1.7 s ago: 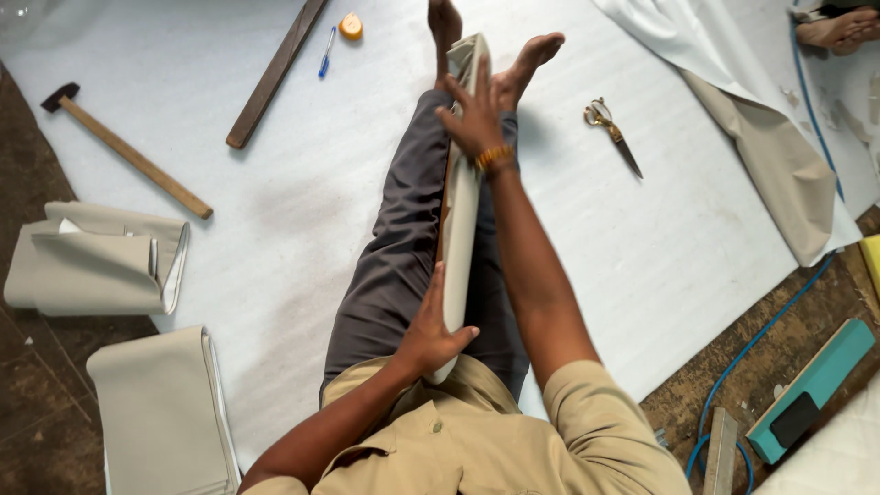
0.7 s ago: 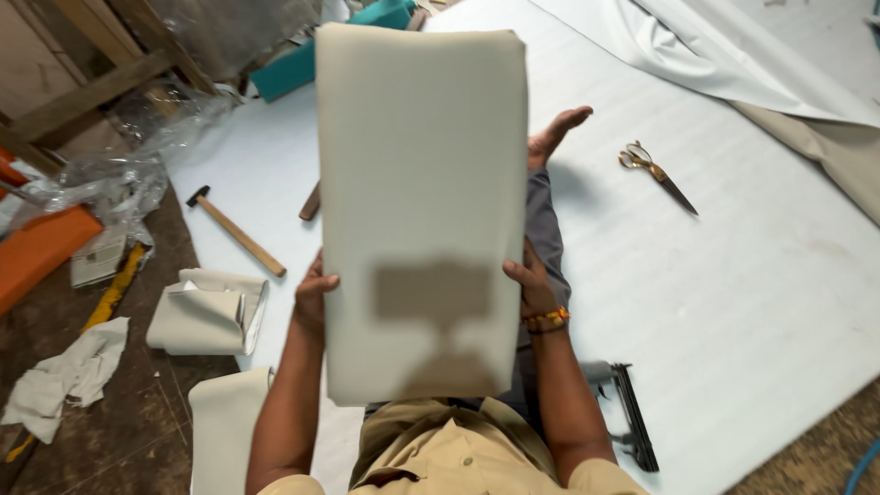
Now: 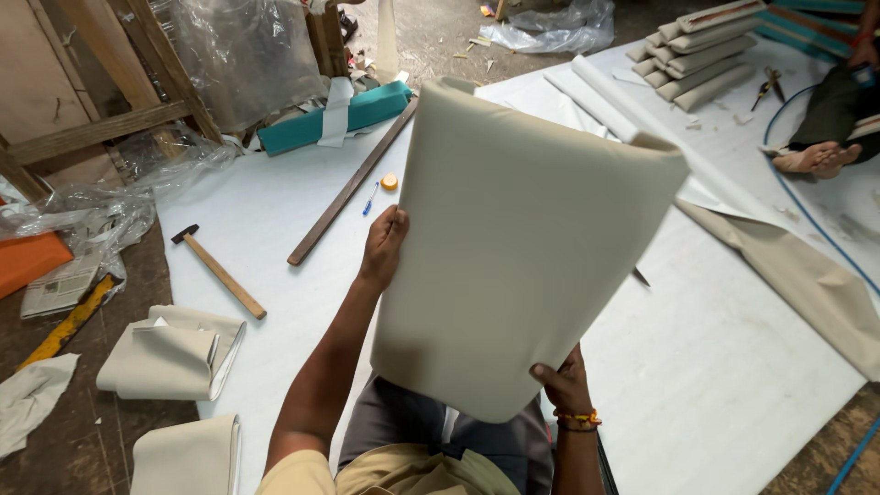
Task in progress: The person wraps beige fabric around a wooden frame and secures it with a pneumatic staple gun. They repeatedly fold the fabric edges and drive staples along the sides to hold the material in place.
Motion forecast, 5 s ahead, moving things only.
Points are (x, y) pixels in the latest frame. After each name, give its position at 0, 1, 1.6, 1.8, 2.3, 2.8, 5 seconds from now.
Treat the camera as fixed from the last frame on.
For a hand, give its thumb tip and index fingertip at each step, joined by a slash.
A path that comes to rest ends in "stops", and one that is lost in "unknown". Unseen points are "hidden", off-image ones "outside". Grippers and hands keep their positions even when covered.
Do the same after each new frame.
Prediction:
beige fabric-covered wooden panel: (512, 247) (535, 271) (481, 301) (469, 315) (482, 319) (479, 319) (470, 316)
left hand: (400, 211)/(406, 231) (517, 208)/(510, 181) (473, 266)/(488, 266) (453, 292)/(474, 299) (523, 271)/(491, 227) (508, 263)/(491, 235) (495, 236)/(495, 219)
right hand: (535, 366)/(547, 331) (517, 311)/(533, 302) (465, 308)/(486, 288) (454, 330)/(477, 302) (504, 321)/(492, 304) (515, 188)/(506, 207) unknown

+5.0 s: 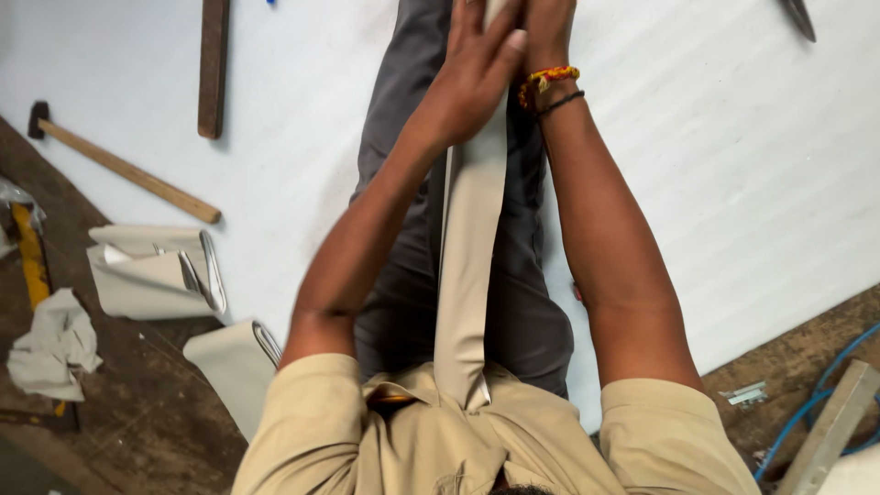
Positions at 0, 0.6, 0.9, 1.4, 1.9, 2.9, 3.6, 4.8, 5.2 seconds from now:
beige fabric-covered wooden panel: (474, 199) (466, 173) (457, 166) (456, 162) (418, 181) (414, 186) (415, 174) stops
grey and red pneumatic staple gun: (634, 312) (634, 312) (634, 312) (634, 312) (634, 312) (666, 191) outside outside outside
left hand: (505, 34)/outside outside outside outside (391, 4)/outside (374, 12)/outside (374, 17)/(369, 8) (371, 15)/outside (375, 17)/outside

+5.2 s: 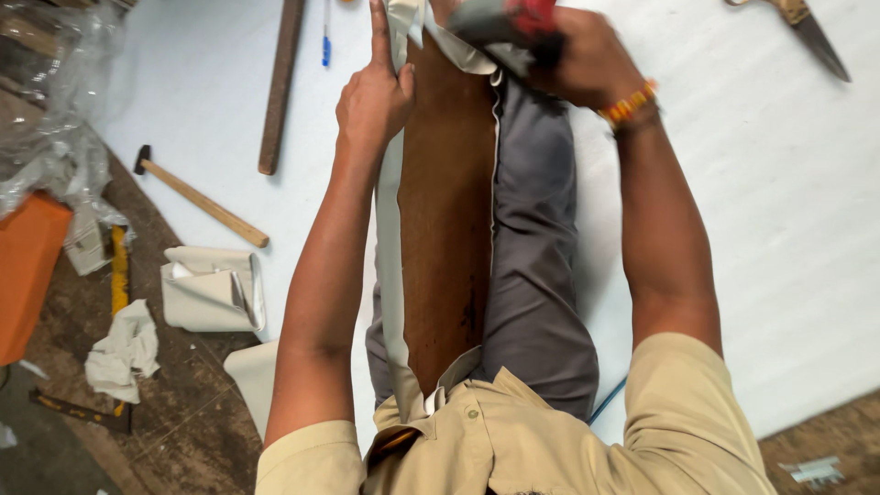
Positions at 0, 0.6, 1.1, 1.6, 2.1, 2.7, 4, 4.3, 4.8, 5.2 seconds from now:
beige fabric-covered wooden panel: (437, 206) (471, 203) (474, 213) (458, 214) (461, 213) (451, 216) (439, 223) stops
grey and red pneumatic staple gun: (503, 30) (678, 215) (664, 213) (664, 213) (664, 213) (664, 213) (668, 207) (643, 139) (487, 93) (495, 105)
left hand: (407, 71)/outside (445, 133)/(459, 99) (439, 131)/(448, 90) (432, 93)/(437, 49) (423, 74)/(435, 40) (429, 68)/(448, 35) (408, 114)/(405, 54) stops
right hand: (539, 74)/(532, 35) (601, 182)/(606, 176) (466, 44)/(483, 103) (479, 47)/(464, 86) (483, 57)/(473, 104) (476, 65)/(464, 106) (626, 239)/(654, 224) (633, 173)/(642, 151) (501, 110)/(505, 90) (512, 130)/(513, 103)

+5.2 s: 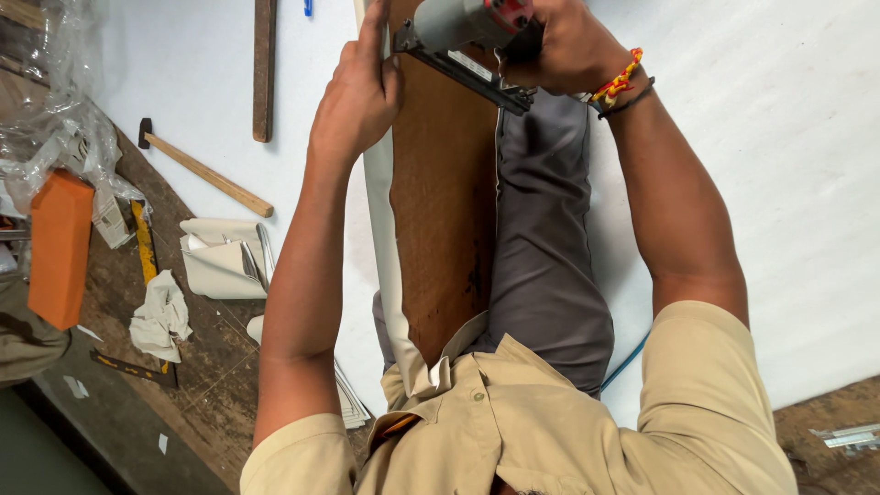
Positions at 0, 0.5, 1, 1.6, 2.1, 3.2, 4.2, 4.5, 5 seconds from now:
beige fabric-covered wooden panel: (435, 186) (441, 181) (458, 161) (461, 168) (469, 216) (468, 186) (454, 191) (452, 177) (448, 184)
grey and red pneumatic staple gun: (467, 41) (637, 29) (706, 179) stops
left hand: (387, 67)/outside (422, 53)/outside (424, 132)/(439, 88) (425, 112)/(431, 60) (422, 126)/(440, 79) (432, 87)/(431, 31) (443, 72)/(428, 11) (409, 28)/outside (441, 72)/(426, 10)
right hand: (501, 71)/(500, 38) (638, 88)/(664, 36) (616, 167)/(621, 155) (444, 49)/(473, 96) (453, 93)/(476, 117) (462, 21)/(449, 62) (482, 40)/(468, 89) (467, 40)/(460, 94) (465, 44)/(454, 84)

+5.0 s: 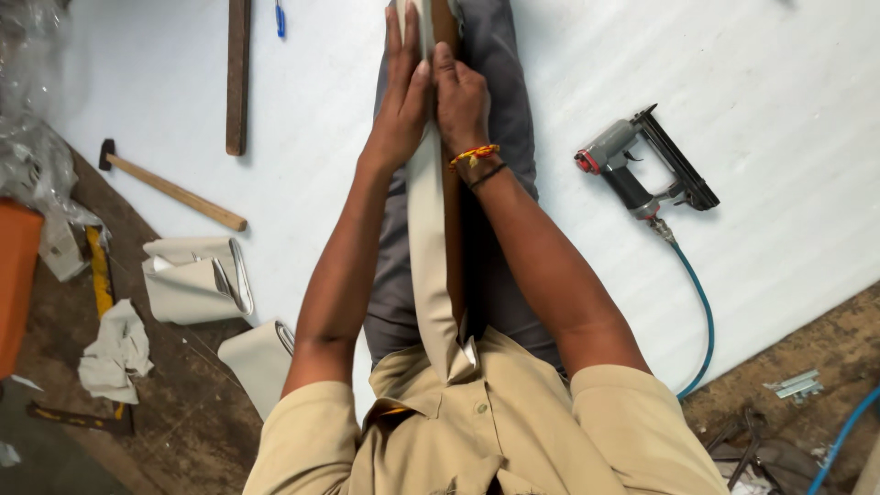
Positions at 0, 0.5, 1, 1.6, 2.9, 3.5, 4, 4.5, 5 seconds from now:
beige fabric-covered wooden panel: (433, 172) (412, 170) (415, 182) (415, 189) (458, 159) (438, 172) (421, 185) (433, 179) (415, 212)
grey and red pneumatic staple gun: (643, 162) (643, 162) (631, 128) (440, 93) (653, 194) stops
left hand: (425, 66)/(411, 11) (372, 95)/(351, 29) (375, 99)/(347, 38) (376, 106)/(346, 40) (424, 174)/(436, 138) (406, 158)/(408, 114) (400, 155)/(385, 110) (403, 99)/(418, 67) (407, 165)/(396, 118)
right hand: (443, 45)/(433, 83) (571, 130)/(596, 139) (622, 161)/(641, 149) (476, 123)/(470, 103) (593, 199)/(604, 178) (430, 107)/(454, 149) (431, 111)/(429, 149) (451, 116)/(436, 152) (432, 129)/(417, 156)

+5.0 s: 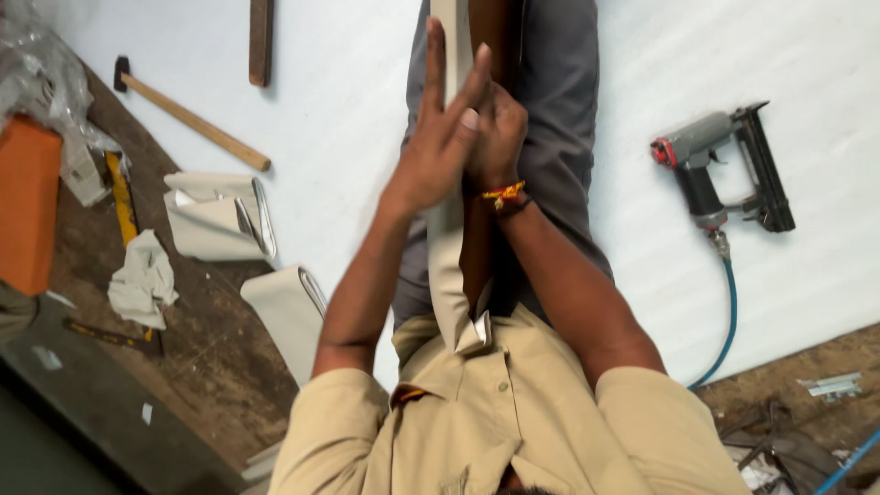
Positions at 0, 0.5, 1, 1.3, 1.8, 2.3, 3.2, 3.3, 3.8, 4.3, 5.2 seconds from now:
beige fabric-covered wooden panel: (461, 172) (460, 135) (469, 162) (463, 154) (464, 164) (465, 173) (493, 155) (499, 146) (505, 150) (472, 141) (490, 163)
grey and red pneumatic staple gun: (723, 168) (723, 168) (723, 168) (723, 168) (738, 139) (513, 79) (722, 111) (730, 153) (706, 197) stops
left hand: (458, 117)/(452, 58) (434, 26)/outside (465, 85)/(444, 16) (430, 83)/(405, 15) (428, 87)/(393, 22) (429, 95)/(392, 16) (485, 75)/(456, 14) (459, 96)/(461, 38) (469, 198)/(481, 154) (432, 154)/(439, 99) (500, 170)/(465, 111)
right hand: (490, 74)/(467, 105) (489, 76)/(477, 123) (482, 81)/(461, 111) (671, 126)/(678, 140) (712, 179)/(734, 172) (542, 126)/(529, 97) (691, 153)/(727, 117) (688, 180)/(718, 148) (564, 159)/(545, 152) (495, 163)/(493, 116) (513, 175)/(506, 166)

